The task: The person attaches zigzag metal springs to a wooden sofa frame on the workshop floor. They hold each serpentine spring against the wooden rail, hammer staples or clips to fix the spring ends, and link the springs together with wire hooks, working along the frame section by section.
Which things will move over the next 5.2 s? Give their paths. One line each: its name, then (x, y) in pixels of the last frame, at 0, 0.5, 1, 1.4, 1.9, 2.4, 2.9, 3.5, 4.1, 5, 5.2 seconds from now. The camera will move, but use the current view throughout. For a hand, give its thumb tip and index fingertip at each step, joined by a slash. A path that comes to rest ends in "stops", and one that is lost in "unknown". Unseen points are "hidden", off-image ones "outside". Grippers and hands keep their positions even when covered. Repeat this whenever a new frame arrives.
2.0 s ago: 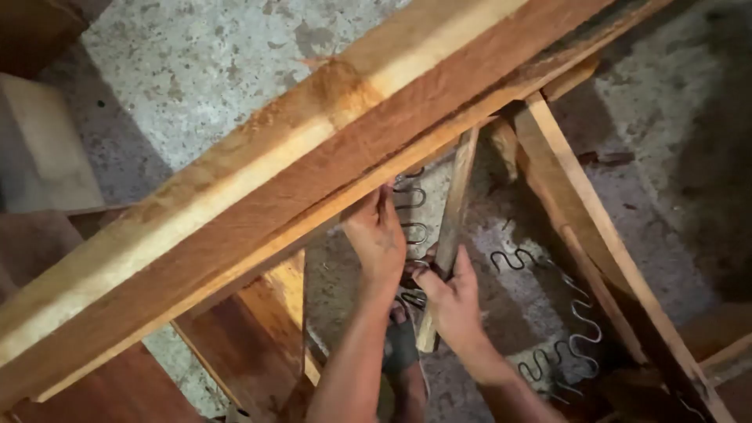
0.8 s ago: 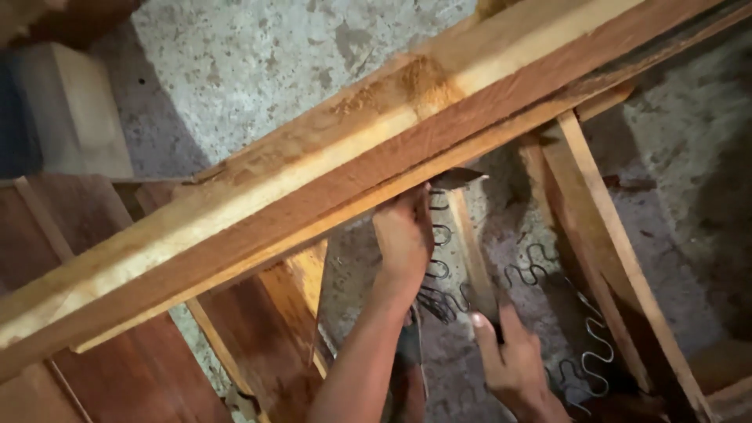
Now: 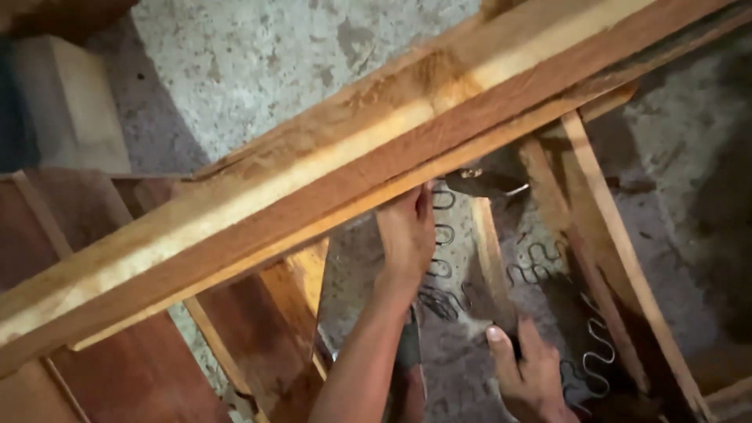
wooden-handled hammer: (490, 258) (514, 258) (500, 256) (555, 301) (491, 252) (629, 396) (507, 254) (470, 253) (470, 254) (538, 293) (518, 275)
left hand: (424, 183)/(424, 174) (434, 186)/(401, 171) (434, 216)/(439, 243) (431, 226)/(436, 257) (432, 225)/(441, 247) (432, 227)/(442, 245) (427, 223)/(435, 249) (431, 227)/(441, 247) stops
right hand: (496, 331)/(503, 309) (509, 326)/(513, 325) (513, 320)/(518, 302) (498, 356)/(502, 334) (500, 330)/(507, 324) (518, 320)/(536, 304) (512, 323)/(531, 333) (477, 304)/(492, 292) (475, 302)/(486, 300) (479, 335)/(483, 324) (503, 337)/(512, 338)

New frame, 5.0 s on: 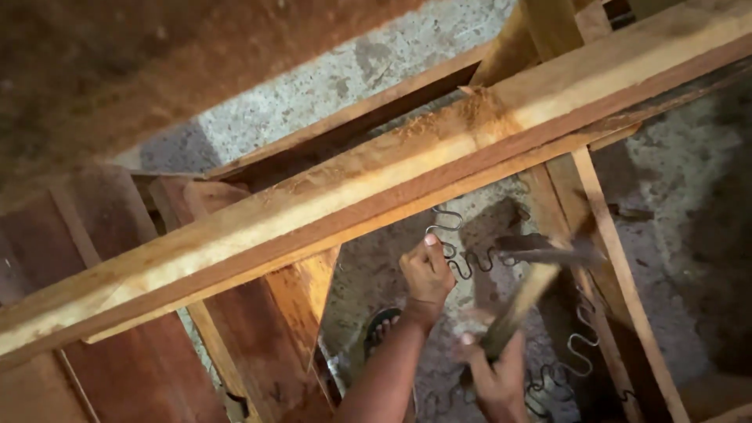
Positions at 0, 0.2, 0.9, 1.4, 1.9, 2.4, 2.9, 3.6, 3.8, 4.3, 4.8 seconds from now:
wooden-handled hammer: (522, 300) (504, 283) (536, 300) (510, 305) (505, 274) (488, 270) (503, 284) (480, 281) (498, 281) (496, 309) (478, 299)
left hand: (432, 235)/(440, 252) (430, 231)/(436, 250) (428, 226)/(435, 243) (431, 234)/(438, 252) (432, 234)/(441, 252) (432, 235)/(441, 250) (436, 236)/(436, 260) (432, 236)/(435, 261) (436, 241)/(438, 268) (431, 242)/(435, 262) (428, 245)/(435, 261)
right hand: (465, 336)/(469, 327) (487, 340)/(496, 342) (493, 326)/(491, 322) (479, 323)/(494, 311) (490, 318)/(500, 315) (478, 313)/(489, 307) (510, 322)/(479, 319) (475, 318)/(462, 308) (483, 317)/(472, 307) (511, 321)/(485, 318) (486, 314)/(458, 316)

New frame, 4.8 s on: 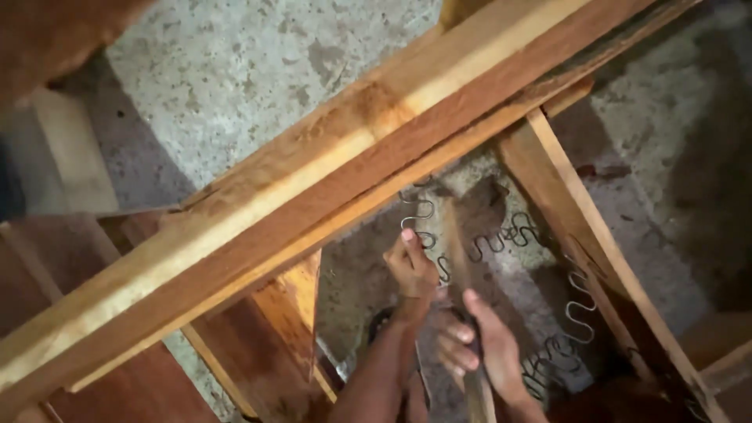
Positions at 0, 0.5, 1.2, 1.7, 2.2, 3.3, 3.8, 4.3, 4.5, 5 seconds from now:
wooden-handled hammer: (461, 280) (537, 266) (490, 246) (481, 253) (458, 252) (463, 247) (502, 256) (455, 257) (455, 261) (478, 270)
left hand: (407, 231)/(421, 247) (435, 233)/(427, 241) (420, 230)/(424, 241) (415, 233)/(423, 244) (414, 238)/(422, 248) (415, 238)/(421, 245) (435, 239)/(418, 235) stops
right hand: (471, 295)/(442, 300) (514, 295)/(496, 285) (477, 290)/(463, 280) (474, 292)/(464, 287) (453, 291)/(443, 296) (460, 287)/(454, 294) (492, 305)/(496, 280) (450, 298)/(463, 281) (456, 304)/(467, 292) (472, 305)/(484, 285)

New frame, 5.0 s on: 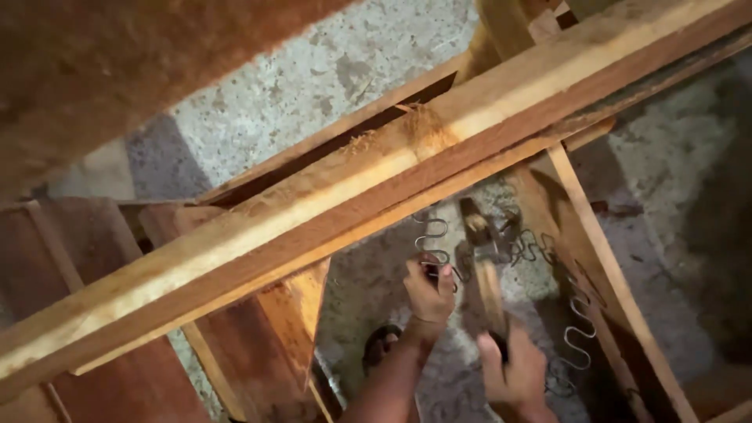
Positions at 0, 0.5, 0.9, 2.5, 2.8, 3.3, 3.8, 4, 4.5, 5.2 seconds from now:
wooden-handled hammer: (491, 294) (547, 332) (474, 291) outside outside outside outside outside outside outside
zigzag spring strip: (435, 254) (443, 247) (440, 258) (543, 329) (543, 329) (546, 341) (583, 357) (570, 347) (552, 360) (546, 388)
right hand: (484, 330)/(496, 310) (486, 327)/(492, 314) (475, 326)/(486, 312) (729, 365)/outside (734, 359)/outside (740, 373)/outside (750, 390)/outside (750, 393)/outside (715, 388)/(745, 377) (720, 397)/outside

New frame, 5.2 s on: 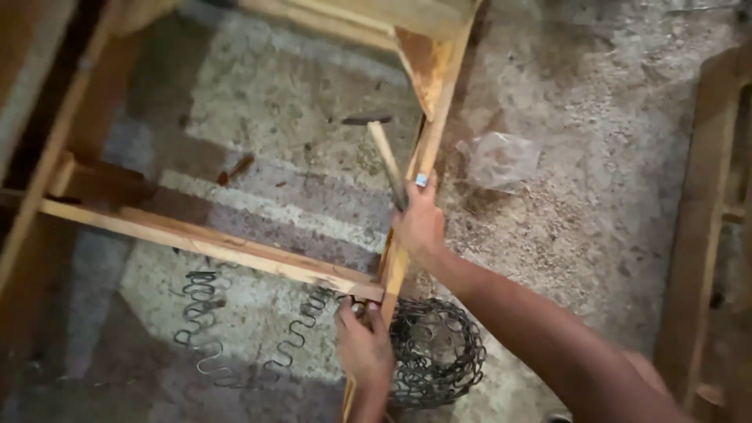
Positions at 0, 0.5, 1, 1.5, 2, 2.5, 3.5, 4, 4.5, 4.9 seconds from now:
wooden-handled hammer: (387, 161) (520, 291) (545, 341) stops
zigzag spring strip: (300, 329) (301, 321) (309, 306) (307, 310) (319, 298) (311, 296) (313, 302) (332, 269) (305, 315) (288, 320)
clear plastic bag: (501, 160) (501, 160) (529, 151) (529, 204) (548, 197) (541, 206) (546, 201) stops
left hand: (371, 305)/(347, 298) (368, 302)/(346, 298) (379, 295)/(362, 293) (375, 290)/(356, 281) (393, 281)/(373, 270) (385, 281)/(370, 274) (375, 284)/(357, 273) (367, 282)/(361, 279) (387, 320)/(390, 311) (400, 335)/(403, 332)
right hand: (398, 212)/(411, 179) (508, 312)/(519, 308) (522, 170)/(523, 151) (536, 212)/(528, 207) (552, 211)/(548, 205) (549, 216)/(544, 213) (516, 271)/(516, 268) (534, 269)/(535, 254) (353, 323)/(339, 289) (315, 327)/(295, 294)

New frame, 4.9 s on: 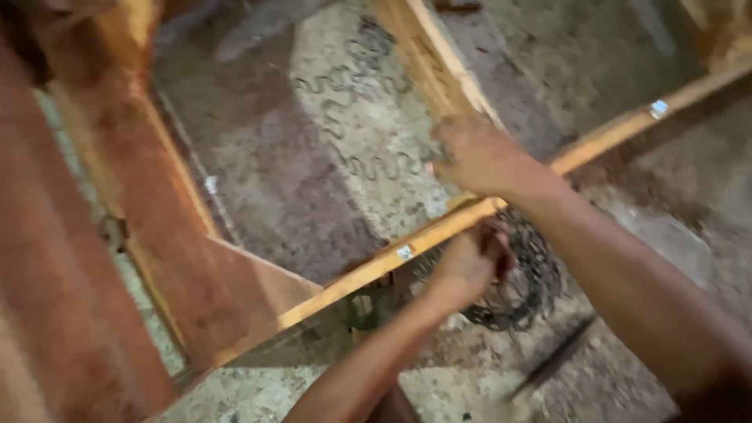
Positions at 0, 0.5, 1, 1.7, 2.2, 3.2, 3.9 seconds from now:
zigzag spring strip: (388, 167) (416, 169) (457, 163) (421, 167) (425, 174) (415, 189) (428, 185)
coil of zigzag spring wire: (511, 282) (511, 282) (511, 282) (477, 277) (569, 299) (578, 249) (616, 249)
clear plastic bag: (664, 241) (672, 255) (718, 294) outside stops
left hand: (504, 236)/(506, 237) (486, 233)/(491, 233) (474, 230)/(479, 228) (482, 228)/(487, 223) (479, 255)/(485, 247) (518, 269)/(516, 257) (552, 261)/(545, 246)
right hand: (445, 169)/(447, 131) (604, 273)/(639, 236) (712, 309)/(721, 271) (550, 279)/(539, 269) (659, 278)/(653, 280) (632, 163)/(637, 157) (382, 121)/(381, 141)

